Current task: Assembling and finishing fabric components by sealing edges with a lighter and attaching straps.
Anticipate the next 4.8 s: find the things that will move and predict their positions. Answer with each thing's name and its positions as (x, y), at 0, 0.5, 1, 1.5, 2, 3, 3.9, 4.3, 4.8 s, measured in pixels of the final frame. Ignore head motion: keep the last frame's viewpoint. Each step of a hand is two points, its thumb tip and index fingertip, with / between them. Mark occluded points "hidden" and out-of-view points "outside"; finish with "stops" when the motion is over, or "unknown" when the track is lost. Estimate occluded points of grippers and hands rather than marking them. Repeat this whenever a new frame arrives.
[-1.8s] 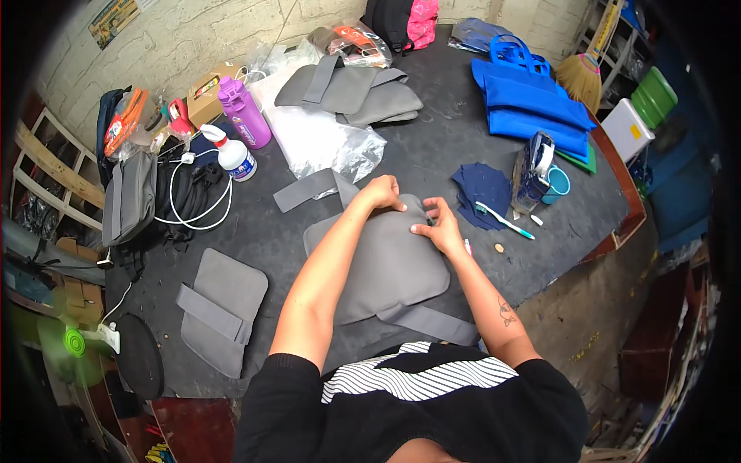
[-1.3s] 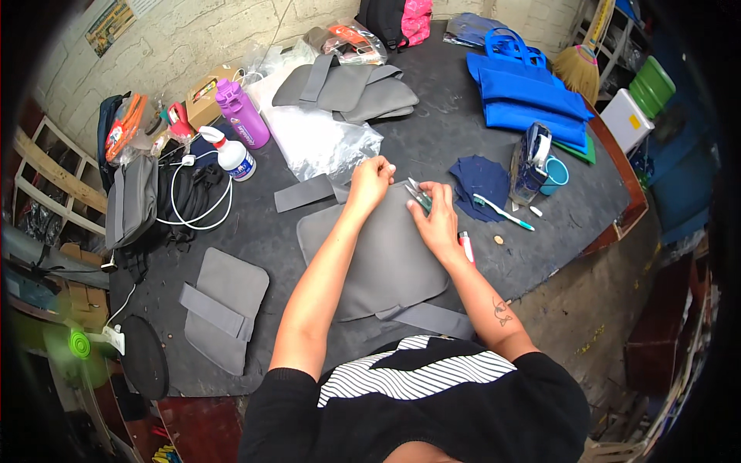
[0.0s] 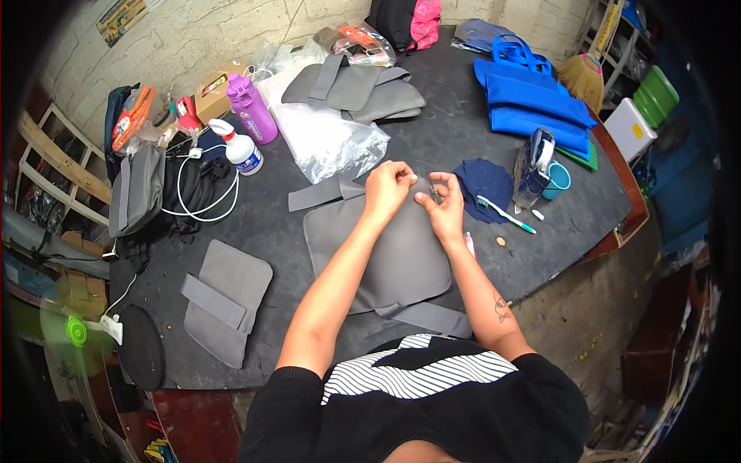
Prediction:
gray fabric panel with straps: (380, 248) (381, 251) (381, 253) (380, 250) (380, 251) (381, 249) (382, 248) (382, 247) (388, 217)
green thread snips: (435, 192) (432, 195) (425, 191) (426, 190) (428, 191) (439, 187) (431, 188) (449, 188) (470, 169)
left hand: (412, 175)/(407, 175) (411, 172)/(407, 174) (405, 171)/(402, 173) (405, 171)/(402, 172) (405, 170)/(403, 172) (414, 177)/(412, 175) (411, 171)/(407, 172) (401, 162)/(400, 166) (309, 167)/(323, 179)
right hand: (415, 198)/(431, 178) (413, 199)/(429, 182) (421, 195)/(433, 185) (422, 191)/(430, 188) (422, 192)/(431, 188) (424, 190)/(433, 175) (429, 192)/(438, 186) (431, 186)/(439, 177) (449, 175)/(455, 161)

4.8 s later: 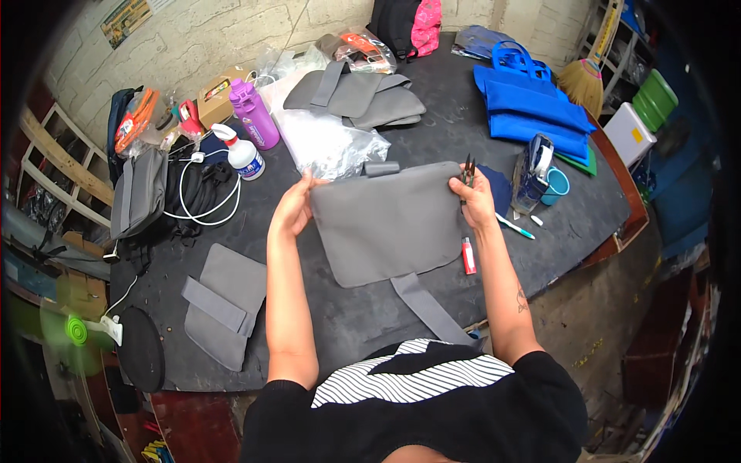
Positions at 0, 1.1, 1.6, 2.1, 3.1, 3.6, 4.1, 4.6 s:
gray fabric panel with straps: (388, 222) (373, 195) stops
green thread snips: (469, 175) (444, 172) (415, 260) (413, 263) (377, 218) (372, 246) stops
left hand: (310, 172)/(324, 185) (325, 198)/(304, 186) (334, 205)/(324, 187) (323, 245)/(315, 235) (357, 248)/(355, 244) stops
right hand: (448, 181)/(455, 167) (434, 177)/(436, 176) (403, 272)/(411, 263) (404, 275)/(411, 262) (373, 232)/(381, 215) (377, 255)/(379, 248) stops

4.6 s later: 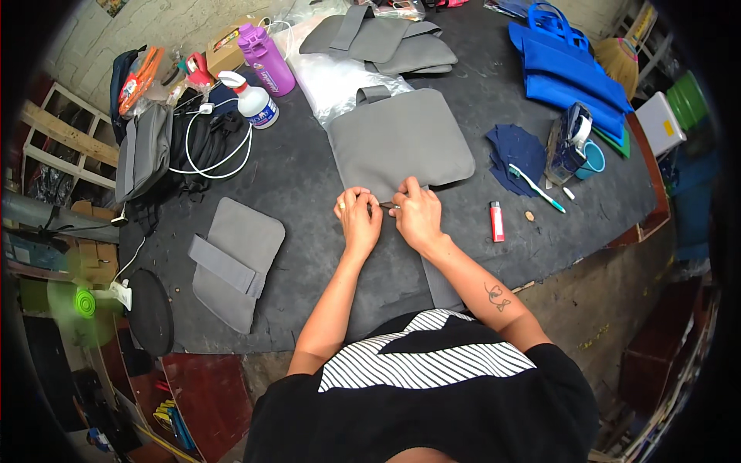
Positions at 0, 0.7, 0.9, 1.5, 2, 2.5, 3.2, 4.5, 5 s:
green thread snips: (393, 206) (463, 217) (463, 217) (463, 217) (463, 217) (462, 210) (452, 171) (450, 180) (460, 170)
red lighter: (496, 221) (497, 214) (497, 221) (440, 157) (474, 178) (491, 195) stops
left hand: (372, 203)/(370, 202) (423, 244)/(443, 232) (430, 221)/(424, 219) (384, 102)/(389, 100) (413, 182)/(417, 172) (416, 178)/(415, 172) (413, 179)/(415, 174) (413, 169)/(414, 165) (397, 164)/(398, 155)
right hand: (393, 211)/(398, 202) (481, 205)/(492, 196) (492, 215)/(505, 207) (417, 158)/(420, 145) (455, 172)/(469, 161) (461, 211)/(467, 202) (439, 176)/(450, 167) (443, 185)/(452, 176) (451, 173)/(461, 168)

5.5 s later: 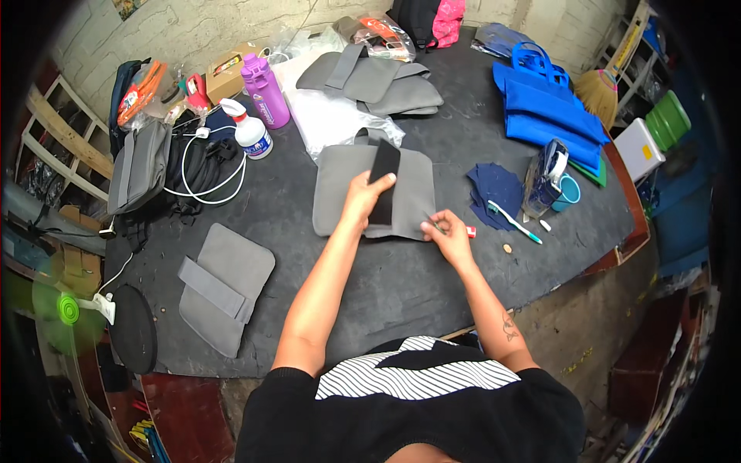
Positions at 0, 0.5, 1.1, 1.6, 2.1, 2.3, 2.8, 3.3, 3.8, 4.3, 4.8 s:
gray fabric panel with straps: (375, 192) (382, 210) (389, 213) (391, 219) (388, 209) (382, 208) (387, 203) (386, 205) (386, 205) (380, 207) (401, 237)
green thread snips: (438, 226) (439, 181) (439, 132) (487, 218) stops
red lighter: (469, 231) (469, 231) (469, 231) (471, 232) (464, 200) (452, 207) (401, 205) (397, 225) (409, 224) (433, 193) (411, 161)
left hand: (391, 177)/(383, 173) (392, 223)/(389, 219) (372, 199)/(366, 187) (363, 163)/(352, 171) (354, 176)/(367, 170) (375, 185)/(376, 174) (366, 179)/(386, 171) (338, 182)/(393, 182) (344, 172)/(391, 192) (367, 186)/(378, 167) (382, 202)/(377, 200)
right hand: (426, 221)/(434, 218) (373, 149)/(383, 147) (425, 139)/(434, 137) (468, 238)/(474, 230) (453, 199)/(457, 197) (441, 195)/(437, 194) (393, 211)/(395, 209) (384, 221)/(391, 217) (393, 217)/(403, 212) (415, 192)/(427, 183) (399, 172)/(410, 174)

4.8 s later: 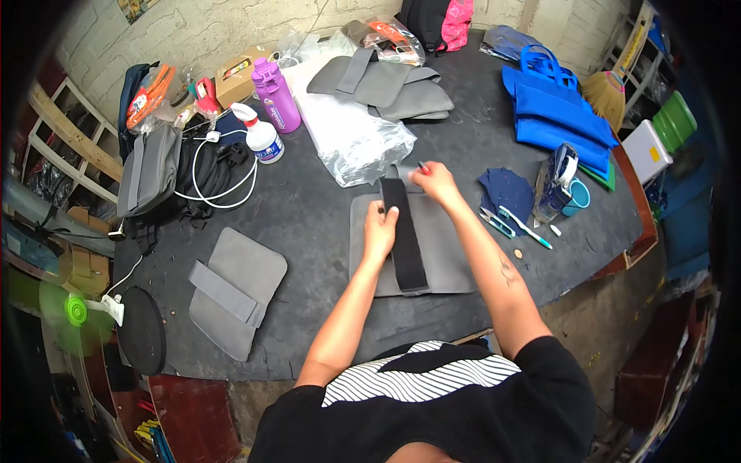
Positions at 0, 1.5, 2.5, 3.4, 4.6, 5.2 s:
red lighter: (424, 169) (382, 186) (458, 217) (453, 224) (444, 225) (434, 224)
left hand: (394, 208)/(389, 206) (405, 224)/(392, 210) (428, 197)/(438, 188) (419, 183)/(443, 180) (420, 175)/(439, 167) (405, 173)/(438, 173)
right hand: (410, 178)/(422, 180) (388, 194)/(378, 179) (433, 216)/(431, 213) (435, 213)/(443, 210) (425, 218)/(437, 204) (415, 217)/(428, 210)

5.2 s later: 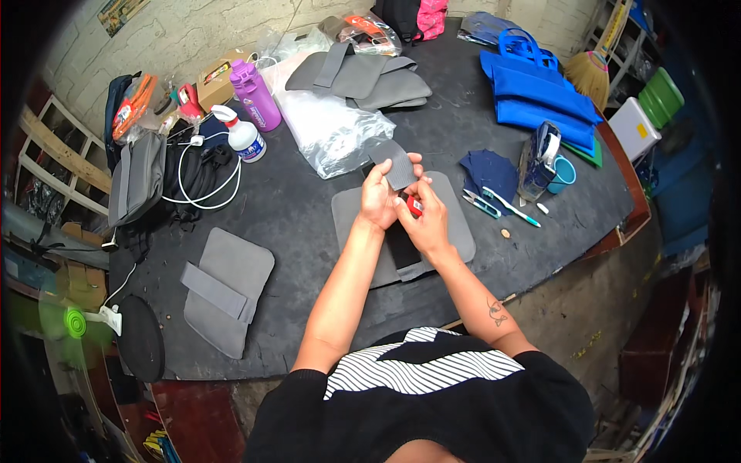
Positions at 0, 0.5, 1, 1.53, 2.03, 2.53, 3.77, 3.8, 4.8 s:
gray fabric panel with straps: (403, 229) (403, 228) (402, 228) (398, 227) (396, 228) (398, 229) (419, 242) (418, 242) (400, 204)
red lighter: (413, 206) (414, 206) (411, 191) (407, 191) (406, 191) (418, 186) (413, 76) (414, 76) (450, 199)
left hand: (384, 159)/(416, 157) (393, 166)/(413, 148) (381, 145)/(402, 131) (384, 149)/(398, 135) (382, 150)/(397, 137) (391, 160)/(406, 154) (409, 217)/(408, 215) (409, 217)/(408, 215) (399, 203)/(392, 186)
right hand: (397, 202)/(410, 195) (401, 203)/(412, 193) (394, 185)/(407, 181) (394, 186)/(404, 180) (393, 186)/(403, 181) (398, 185)/(412, 173) (403, 78)/(405, 82) (405, 76)/(406, 82) (434, 203)/(433, 183)

